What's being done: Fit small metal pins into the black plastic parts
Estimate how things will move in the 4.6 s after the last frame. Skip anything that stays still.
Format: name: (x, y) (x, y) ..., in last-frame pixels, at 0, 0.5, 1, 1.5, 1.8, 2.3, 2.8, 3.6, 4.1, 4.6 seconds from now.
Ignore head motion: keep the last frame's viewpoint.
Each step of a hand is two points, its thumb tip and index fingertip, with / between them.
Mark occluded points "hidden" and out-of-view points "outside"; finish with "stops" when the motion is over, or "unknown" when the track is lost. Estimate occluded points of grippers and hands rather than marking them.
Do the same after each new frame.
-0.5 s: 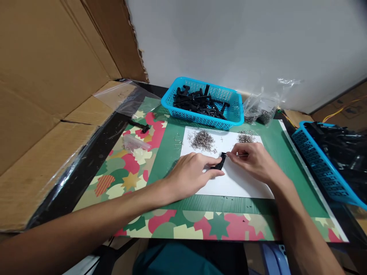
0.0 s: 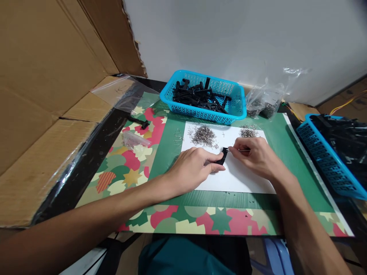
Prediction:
thin metal needle tool: (241, 150) (242, 151) (241, 151) (242, 152) (242, 151) (240, 152) (253, 138) hidden hidden (263, 131)
left hand: (223, 167)/(224, 159) (225, 170)/(225, 158) (226, 171)/(226, 162) (226, 171)/(229, 160) (225, 171)/(229, 159) (223, 168)/(228, 159) (223, 163)/(227, 154) (224, 162)/(228, 150) (223, 162)/(229, 152) (223, 158)/(226, 151)
right hand: (230, 149)/(240, 158) (231, 151)/(239, 158) (233, 151)/(238, 158) (233, 151)/(239, 159) (233, 151)/(240, 158) (233, 150)/(238, 158) (239, 137)/(246, 145) (231, 136)/(237, 151) (228, 137)/(237, 153) (249, 125)/(247, 149)

